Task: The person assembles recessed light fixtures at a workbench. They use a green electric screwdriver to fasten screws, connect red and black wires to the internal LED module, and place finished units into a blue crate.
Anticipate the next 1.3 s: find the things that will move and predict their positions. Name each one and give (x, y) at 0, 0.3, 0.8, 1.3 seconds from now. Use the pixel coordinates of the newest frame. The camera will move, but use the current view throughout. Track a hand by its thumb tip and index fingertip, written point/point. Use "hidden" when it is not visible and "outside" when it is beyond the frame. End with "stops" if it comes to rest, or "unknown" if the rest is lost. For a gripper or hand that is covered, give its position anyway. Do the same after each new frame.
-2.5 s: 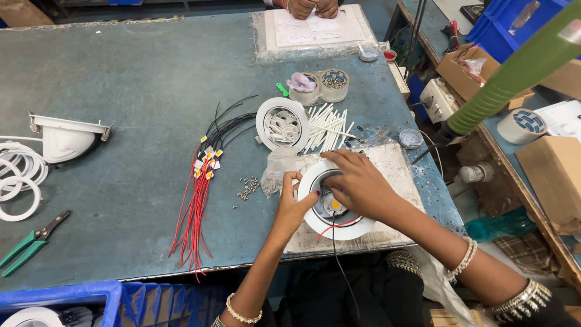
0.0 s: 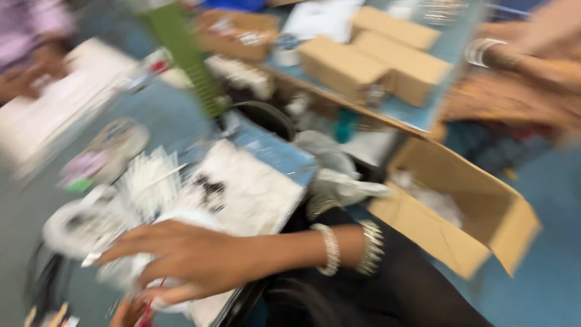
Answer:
red LED lead wire: (148, 311) (185, 275) (158, 262) (158, 262)
left hand: (151, 316)/(145, 301) (196, 324)/(188, 312) outside (294, 282)/(295, 268)
right hand: (155, 299)/(151, 288) (196, 316)/(182, 307) (302, 305)/(296, 306) (274, 196)/(273, 184)

